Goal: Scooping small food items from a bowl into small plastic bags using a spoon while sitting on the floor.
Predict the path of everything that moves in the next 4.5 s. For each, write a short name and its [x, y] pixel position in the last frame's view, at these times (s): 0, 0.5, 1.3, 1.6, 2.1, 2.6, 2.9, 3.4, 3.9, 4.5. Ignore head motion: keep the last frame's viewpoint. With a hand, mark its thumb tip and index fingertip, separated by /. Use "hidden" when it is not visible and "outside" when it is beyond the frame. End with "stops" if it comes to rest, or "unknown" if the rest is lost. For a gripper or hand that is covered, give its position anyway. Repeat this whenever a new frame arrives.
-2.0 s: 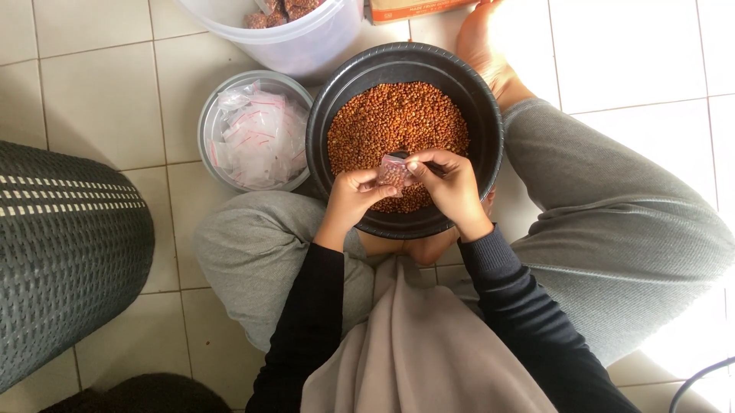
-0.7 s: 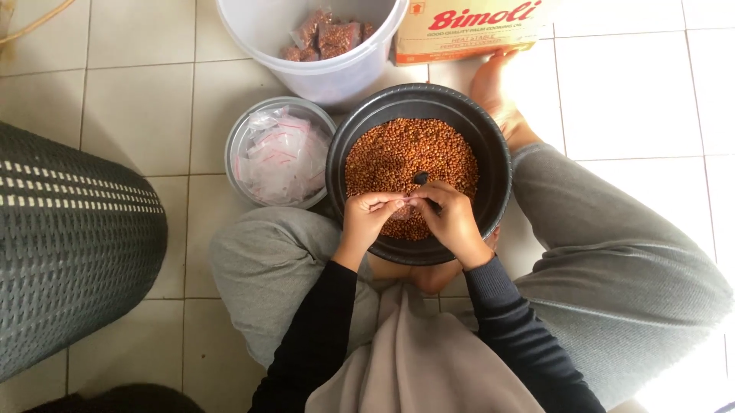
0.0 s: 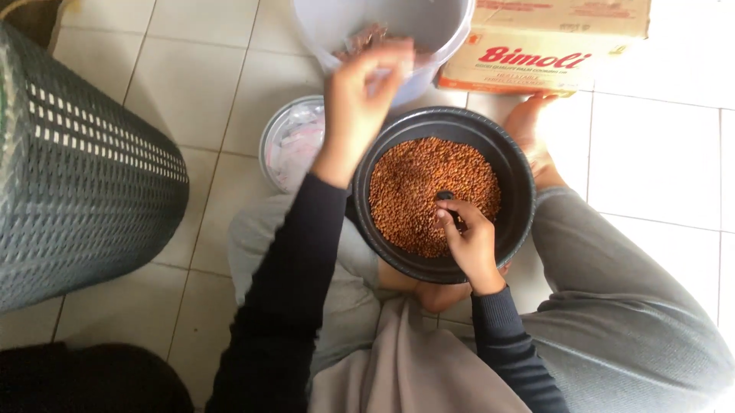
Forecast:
small clear zip bag: hidden hidden [329, 129] [331, 126] [439, 196] [438, 196] [428, 225] [422, 217] [412, 234] [406, 198]
small black spoon: [449, 205] [429, 214] [411, 222] [411, 220] [456, 195] [459, 218] [453, 223] [455, 194] [450, 206] [477, 180]
left hand: [407, 66]/[411, 54] [318, 134]/[310, 133] [325, 154]/[320, 143] [327, 135]/[323, 123] [422, 208]/[426, 205] [436, 223]/[440, 224] [436, 236]/[450, 199] [426, 219]/[435, 204] [418, 250]/[415, 235] [415, 207]/[415, 185]
right hand: [440, 212]/[440, 204] [419, 218]/[420, 211] [401, 232]/[398, 227] [403, 229]/[400, 223] [439, 208]/[446, 198] [451, 214]/[458, 201] [437, 222]/[448, 203] [430, 221]/[427, 218] [418, 239]/[417, 229] [519, 195]/[504, 184]

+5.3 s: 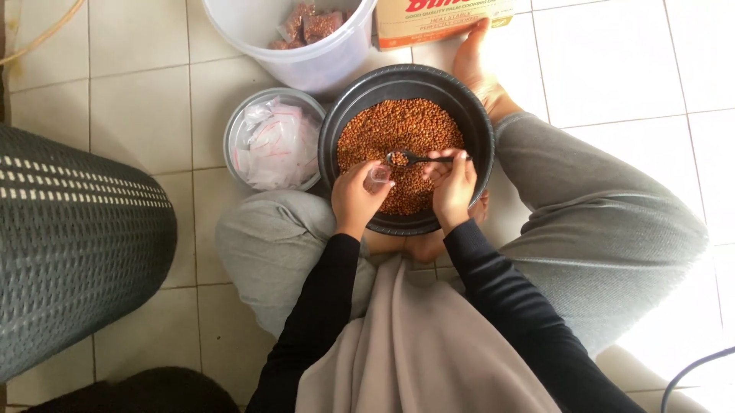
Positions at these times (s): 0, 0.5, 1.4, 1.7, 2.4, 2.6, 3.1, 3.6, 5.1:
small black spoon: [418, 159] [435, 144] [408, 167] [430, 146] [409, 157] [403, 161] [424, 153] [411, 147] [410, 155]
left hand: [391, 183]/[380, 162] [391, 185]/[380, 165] [385, 180]/[373, 166] [391, 184]/[375, 166] [389, 181]/[381, 168] [386, 176]/[376, 164] [386, 172]/[373, 153] stops
right hand: [464, 152]/[446, 154] [476, 156]/[455, 147] [451, 165]/[429, 165] [470, 157]/[448, 151] [463, 154]/[440, 154] [448, 159]/[425, 162] [459, 162]/[443, 160] [467, 150]/[440, 151] [458, 150]/[436, 150]

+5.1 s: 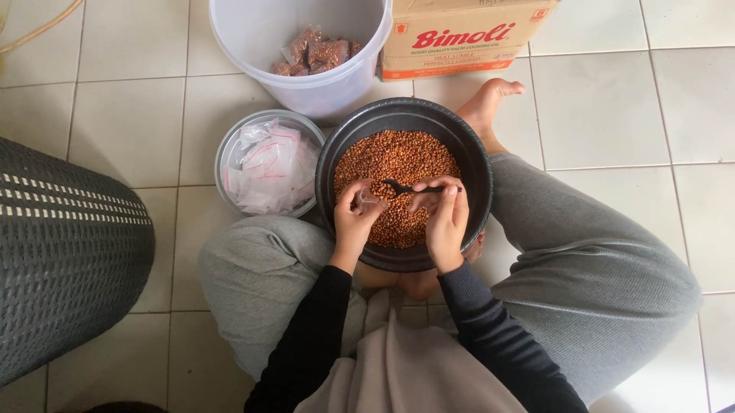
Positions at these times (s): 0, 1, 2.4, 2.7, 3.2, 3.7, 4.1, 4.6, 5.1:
small black spoon: [409, 189] [409, 189] [410, 190] [413, 183] [416, 185] [411, 186] [406, 190] [419, 169] [406, 185]
right hand: [458, 187]/[435, 185] [449, 186]/[429, 185] [448, 187]/[426, 190] [463, 195]/[439, 190] [454, 194]/[441, 192] [464, 183]/[440, 184] [450, 196]/[425, 195] [468, 188]/[444, 178] [444, 195]/[429, 190]

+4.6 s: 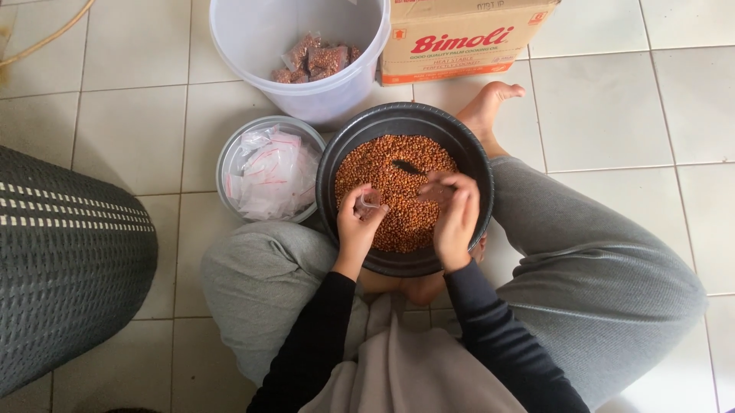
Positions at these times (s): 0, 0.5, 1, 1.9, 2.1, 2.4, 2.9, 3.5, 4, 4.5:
small black spoon: [419, 172] [407, 188] [401, 189] [409, 184] [407, 190] [407, 196] [412, 194] [410, 196] [442, 168] [414, 178]
right hand: [469, 190]/[444, 181] [445, 198]/[430, 193] [449, 198]/[424, 190] [452, 191]/[432, 186] [461, 190]/[439, 186] [455, 195]/[430, 191] [466, 193]/[440, 186] [462, 193]/[435, 186] [478, 182]/[464, 171] [455, 185]/[441, 178]

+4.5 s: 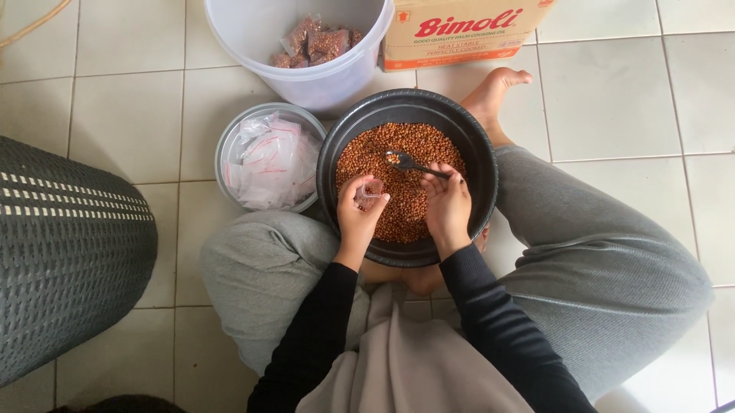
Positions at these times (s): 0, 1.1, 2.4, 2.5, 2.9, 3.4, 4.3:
small black spoon: [417, 166] [417, 176] [427, 165] [419, 165] [414, 168] [409, 180] [440, 153]
right hand: [459, 174]/[444, 167] [447, 183]/[438, 182] [454, 178]/[443, 172] [448, 180]/[436, 173] [450, 178]/[437, 172] [450, 183]/[430, 178] [466, 169]/[455, 158]

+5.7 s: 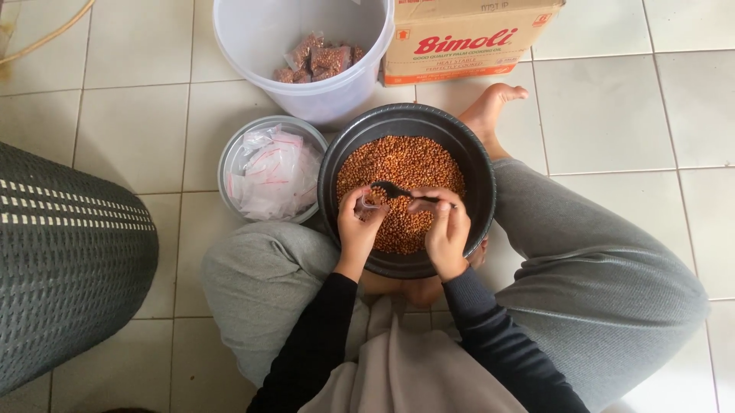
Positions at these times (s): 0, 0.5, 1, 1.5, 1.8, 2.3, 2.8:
small black spoon: [409, 194] [422, 169] [410, 176] [409, 195] [414, 181] [410, 181] [396, 197]
right hand: [450, 202]/[429, 194] [450, 185]/[438, 170] [450, 187]/[436, 180] [448, 195]/[428, 193] [460, 196]/[438, 185] [440, 197]/[428, 185] [426, 203]/[410, 200]

